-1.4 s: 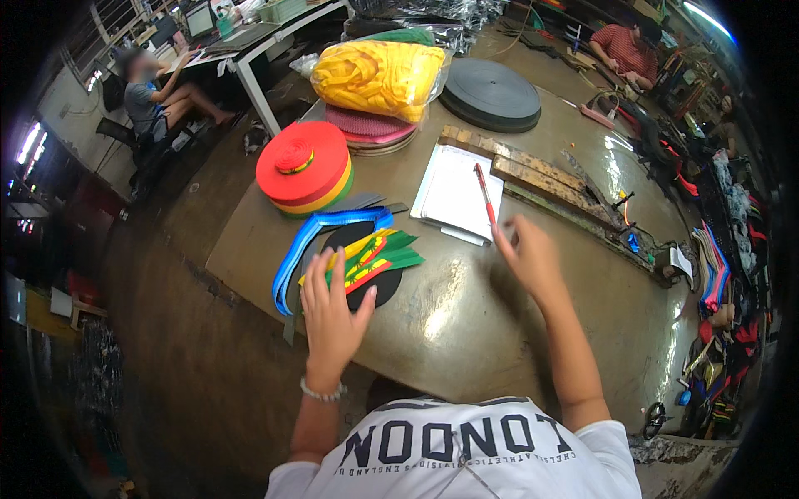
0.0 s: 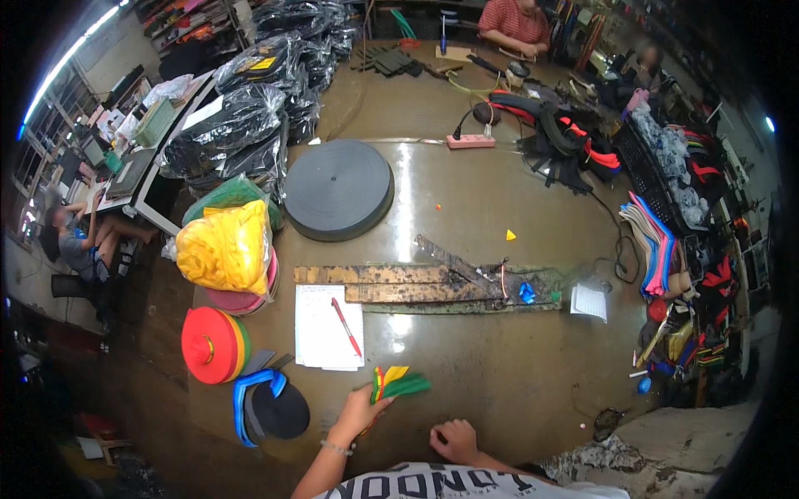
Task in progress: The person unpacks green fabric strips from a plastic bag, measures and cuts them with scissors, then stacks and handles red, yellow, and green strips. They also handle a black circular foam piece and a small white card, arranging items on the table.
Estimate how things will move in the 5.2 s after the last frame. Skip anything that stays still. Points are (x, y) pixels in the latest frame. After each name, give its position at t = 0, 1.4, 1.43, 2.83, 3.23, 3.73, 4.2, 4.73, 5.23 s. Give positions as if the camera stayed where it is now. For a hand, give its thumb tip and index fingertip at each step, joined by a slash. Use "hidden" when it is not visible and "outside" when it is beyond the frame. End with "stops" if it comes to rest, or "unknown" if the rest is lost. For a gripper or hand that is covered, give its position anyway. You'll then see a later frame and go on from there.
green, yellow and red fabric strips: (397, 383) (369, 392) stops
black webbing roll: (281, 410) (292, 411) (294, 415) (463, 394) (489, 388) (492, 379) stops
left hand: (392, 402)/(383, 397) (296, 413)/(264, 399) (300, 416)/(270, 403) (465, 396)/(459, 382) (472, 364)/(466, 359) (495, 291)/(492, 291) (486, 285)/(481, 291) (485, 282)/(481, 287) (488, 276)/(479, 283)
right hand: (432, 432)/(436, 430) (362, 425)/(358, 416) (360, 421)/(356, 410) (586, 289)/(595, 273) (490, 384)/(500, 349) (512, 294)/(508, 300) (498, 283)/(497, 291) (503, 284)/(501, 293) (521, 303)/(512, 293)

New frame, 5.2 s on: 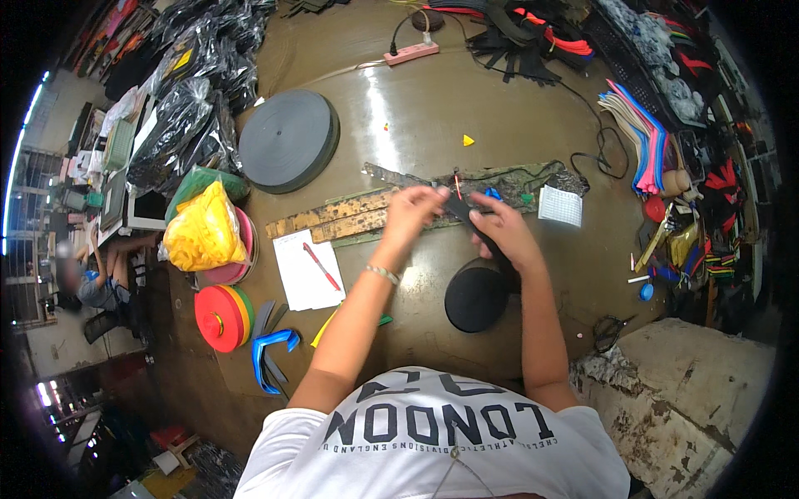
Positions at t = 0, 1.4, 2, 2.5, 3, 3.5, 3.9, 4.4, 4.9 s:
left hand: (439, 191)/(435, 199) (379, 171)/(356, 162) (379, 171)/(374, 178) (378, 171)/(374, 182) (378, 174)/(369, 170) (375, 171)/(373, 176) stops
right hand: (475, 215)/(470, 204) (450, 187)/(455, 184) (383, 176)/(392, 167) (489, 198)/(495, 204) (483, 200)/(486, 203) (384, 172)/(390, 169) (467, 197)/(476, 198) (480, 195)/(488, 197) (380, 170)/(384, 165)

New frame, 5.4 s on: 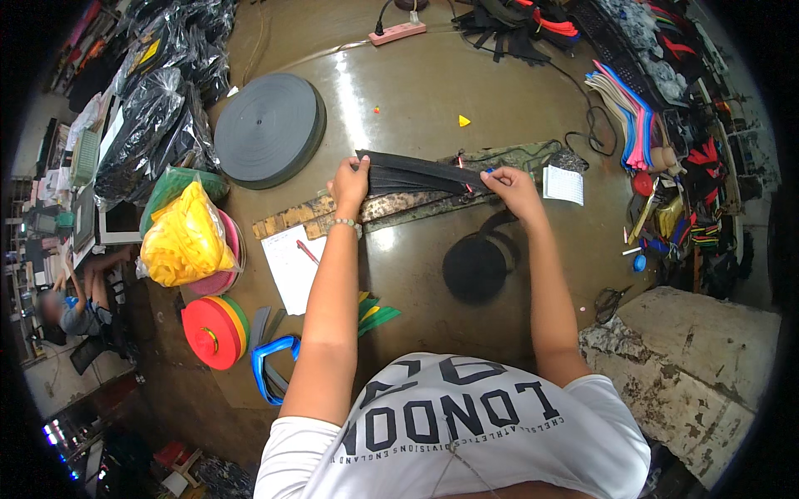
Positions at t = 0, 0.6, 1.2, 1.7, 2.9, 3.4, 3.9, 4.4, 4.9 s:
black webbing roll: (474, 269) (474, 269) (468, 256) (468, 260) (489, 333) (496, 338) (492, 340) (511, 325) (501, 296)
bunch of cut black strips: (412, 177) (403, 179) (411, 201) (258, 312) (265, 330) stops
left hand: (366, 158)/(358, 164) (359, 162)/(347, 154) (387, 220)/(384, 211) (260, 320)/(243, 315) (498, 350)/(479, 331) (505, 360)/(478, 349) (504, 349)/(480, 340) (520, 332)/(499, 323) (504, 303)/(493, 282)
right hand: (477, 177)/(481, 183) (507, 201)/(508, 201) (452, 294)/(454, 233) (463, 288)/(458, 233) (496, 310)/(502, 303) (523, 294)/(514, 305) (513, 295)/(506, 301) (524, 294)/(518, 298) (523, 256)/(507, 264)

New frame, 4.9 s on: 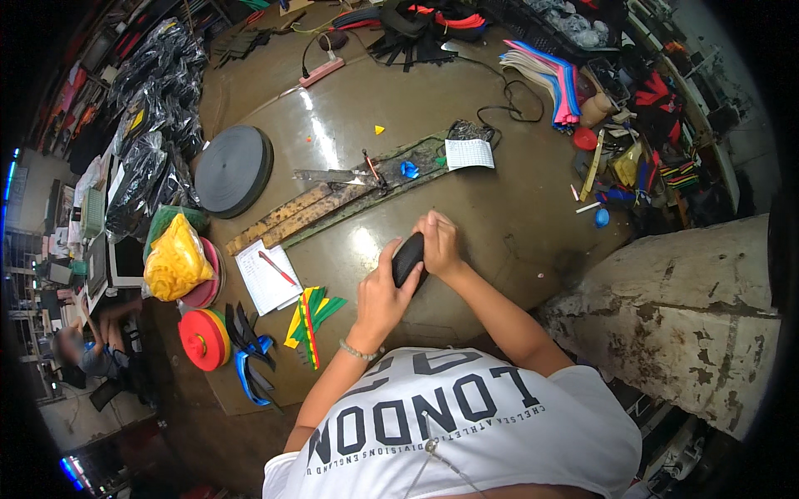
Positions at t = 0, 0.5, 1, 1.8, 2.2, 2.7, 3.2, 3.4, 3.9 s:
black webbing roll: (409, 261) (386, 272) (379, 287) (376, 299) (375, 293) (360, 294) (222, 171) stops
left hand: (415, 267)/(399, 250) (389, 283)/(385, 266) (385, 302)/(377, 287) (383, 307)/(377, 291) (383, 307)/(376, 291) (355, 297)/(339, 291) (234, 189)/(234, 186) (326, 228)/(334, 227) (430, 269)/(431, 265)
right hand: (421, 220)/(416, 234) (467, 129)/(460, 124) (458, 118)/(455, 113) (384, 286)/(380, 282) (392, 292)/(380, 281) (406, 302)/(395, 273) (431, 304)/(423, 283) (502, 244)/(500, 235) (577, 114)/(600, 121)

